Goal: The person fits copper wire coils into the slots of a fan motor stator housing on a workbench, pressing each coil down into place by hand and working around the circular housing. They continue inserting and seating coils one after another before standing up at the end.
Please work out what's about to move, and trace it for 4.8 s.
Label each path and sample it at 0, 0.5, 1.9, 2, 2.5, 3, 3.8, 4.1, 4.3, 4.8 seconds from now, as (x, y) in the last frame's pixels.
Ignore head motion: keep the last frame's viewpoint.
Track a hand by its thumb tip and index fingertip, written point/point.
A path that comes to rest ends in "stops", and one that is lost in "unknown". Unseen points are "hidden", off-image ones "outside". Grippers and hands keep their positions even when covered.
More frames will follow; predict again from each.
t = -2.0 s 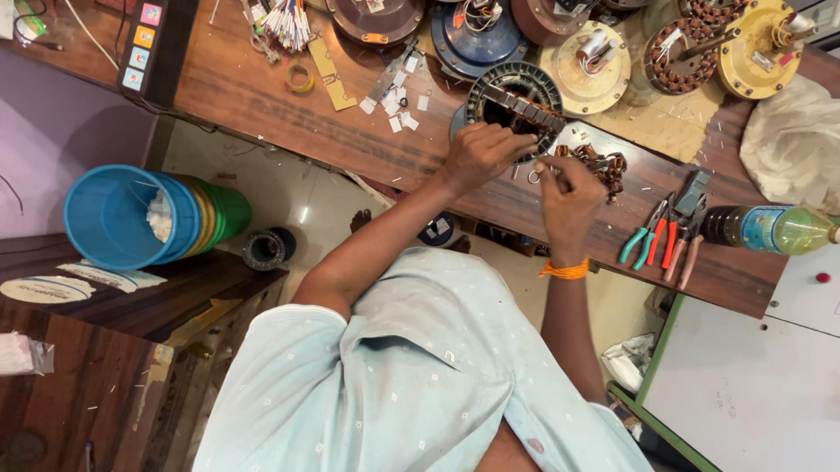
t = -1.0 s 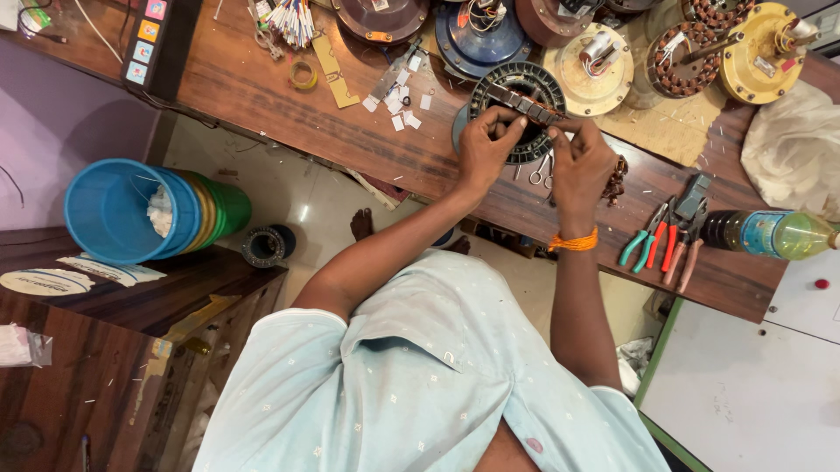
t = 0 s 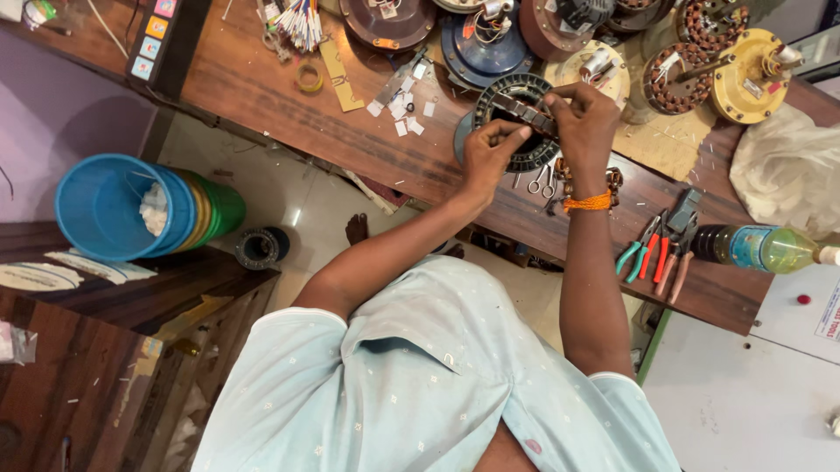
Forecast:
right hand: (548, 95)/(550, 93) (563, 109)/(566, 111) (546, 96)/(549, 92) (546, 98)/(548, 94) (555, 102)/(560, 102) (534, 139)/(537, 144) (544, 106)/(547, 103) (559, 109)/(563, 108) (560, 145)/(567, 147) (554, 144)/(559, 145)

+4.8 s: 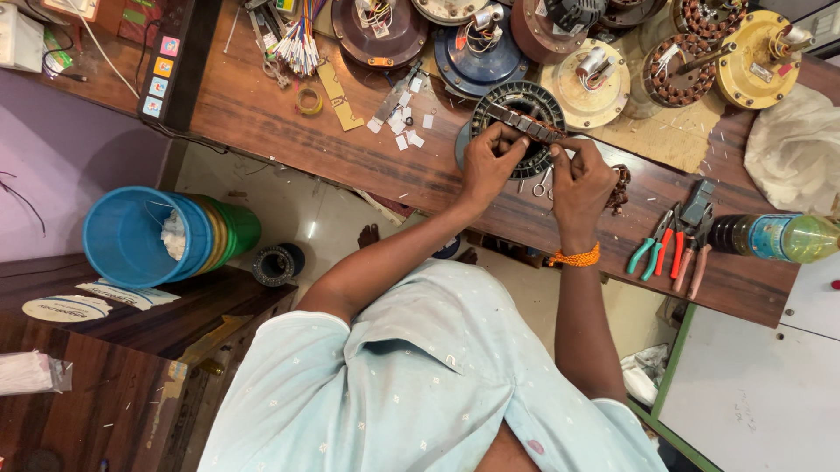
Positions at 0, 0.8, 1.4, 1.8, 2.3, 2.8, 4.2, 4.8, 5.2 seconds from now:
left hand: (524, 141)/(517, 145) (522, 157)/(530, 141) (519, 147)/(517, 147) (526, 137)/(521, 144) (524, 143)/(518, 144) (522, 156)/(523, 151) (535, 167)/(536, 157) (528, 138)/(527, 145) (529, 139)/(525, 146)
right hand: (556, 146)/(561, 147) (533, 162)/(534, 155) (549, 139)/(557, 134) (558, 111)/(563, 109) (542, 154)/(540, 151) (550, 179)/(553, 177) (534, 185)/(538, 182) (555, 103)/(559, 102) (562, 148)/(567, 149)

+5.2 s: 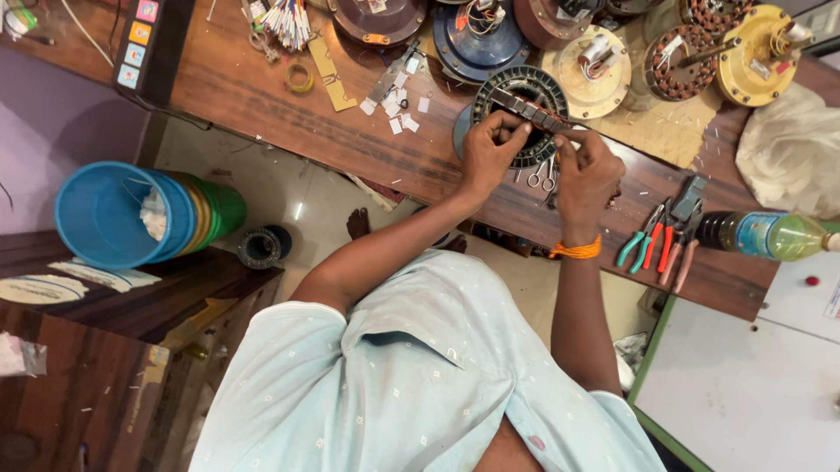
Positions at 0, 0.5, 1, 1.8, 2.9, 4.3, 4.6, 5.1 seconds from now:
left hand: (526, 127)/(522, 134) (524, 154)/(536, 143) (521, 142)/(521, 140) (527, 130)/(521, 135) (524, 127)/(519, 132) (517, 127)/(518, 126) (528, 127)/(525, 132) (521, 138)/(520, 127)
right hand: (559, 138)/(564, 140) (535, 177)/(539, 174) (548, 127)/(554, 123) (549, 140)/(553, 141) (552, 92)/(556, 88) (550, 90)/(551, 86) (573, 108)/(577, 107) (524, 156)/(524, 156)

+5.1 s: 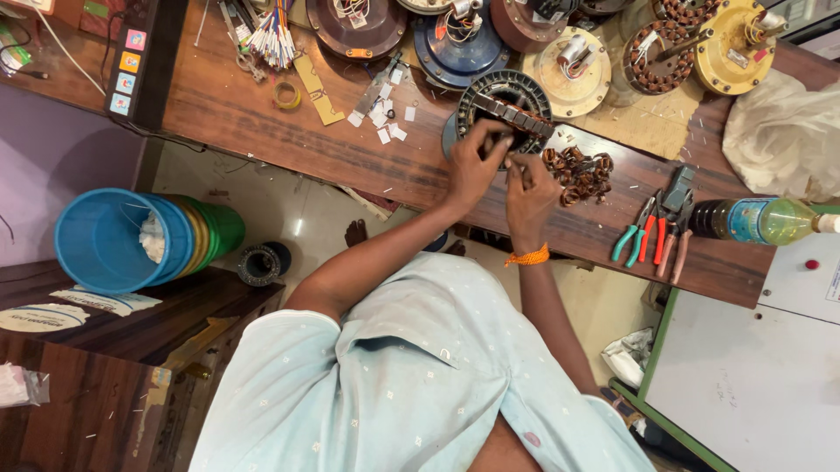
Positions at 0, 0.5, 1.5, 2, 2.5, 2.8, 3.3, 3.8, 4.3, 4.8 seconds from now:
left hand: (509, 140)/(506, 130) (513, 138)/(511, 137) (512, 142)/(514, 130) (509, 140)/(509, 138) (513, 124)/(511, 130) (510, 127)/(509, 131) (515, 148)/(521, 137) (521, 144)/(532, 125) (518, 133)/(528, 108) (508, 122)/(517, 73)
right hand: (513, 157)/(513, 158) (539, 135)/(547, 133) (518, 149)/(521, 152) (543, 129)/(550, 127) (561, 106)/(566, 105) (533, 138)/(539, 142) (512, 165)/(516, 165) (547, 109)/(552, 113) (532, 144)/(535, 140) (521, 149)/(522, 145)

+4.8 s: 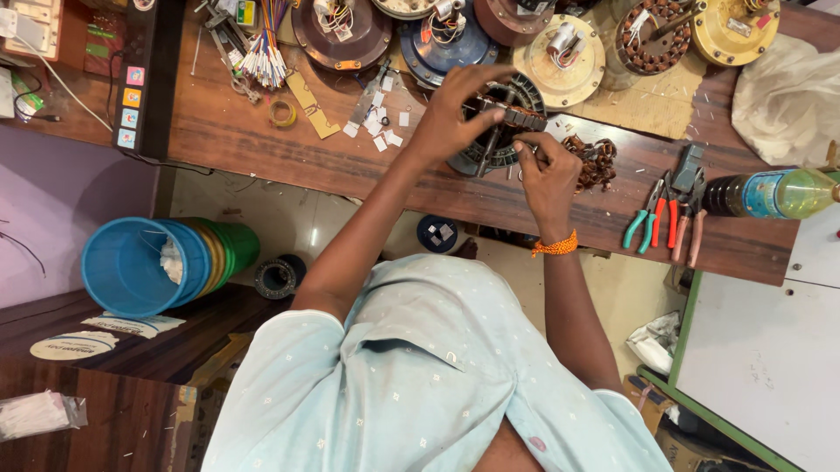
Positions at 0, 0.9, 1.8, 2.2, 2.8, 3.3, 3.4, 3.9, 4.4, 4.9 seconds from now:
metal stator core with copper coils: (509, 115) (511, 112) (502, 108) (502, 108) (500, 103) (493, 105) (491, 106) (497, 108) stops
left hand: (501, 118)/(506, 69) (533, 108)/(538, 95) (491, 169)/(505, 148) (500, 150)/(506, 140) (500, 118)/(495, 121) (501, 123)/(498, 128) stops
right hand: (519, 143)/(519, 139) (544, 124)/(540, 120) (514, 150)/(511, 154) (525, 142)/(530, 139) (536, 90)/(543, 89) (525, 122)/(533, 117) (531, 107)/(539, 107) (535, 93)/(539, 90) (518, 129)/(525, 130) (511, 136)/(511, 133)

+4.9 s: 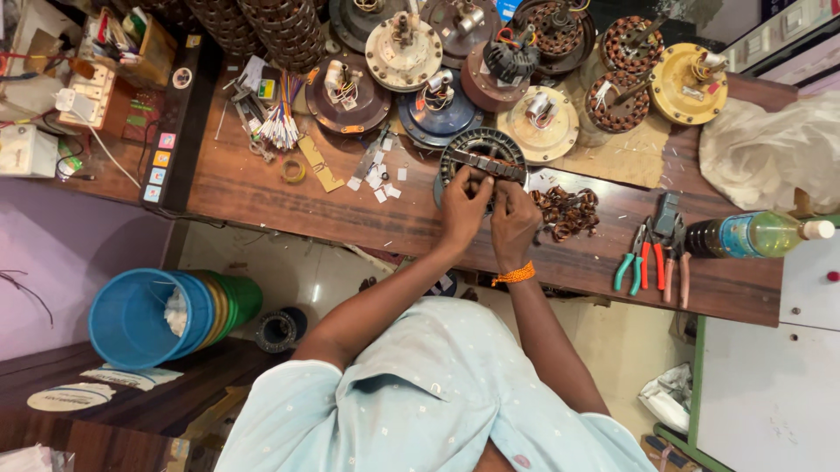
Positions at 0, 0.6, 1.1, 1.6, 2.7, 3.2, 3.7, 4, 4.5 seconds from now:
left hand: (490, 178)/(486, 182) (485, 198)/(490, 188) (484, 181)/(485, 182) (487, 179)/(488, 181) (500, 199)/(503, 186) (490, 177)/(481, 183) (490, 177)/(482, 183) (491, 179)/(483, 183) (497, 190)/(497, 184)
right hand: (500, 188)/(500, 185) (518, 226)/(521, 224) (505, 147)/(507, 144) (516, 181)/(522, 179) (505, 223)/(506, 215) (504, 146)/(507, 144) (521, 176)/(527, 176) (506, 186)/(510, 184) (513, 212)/(517, 206)

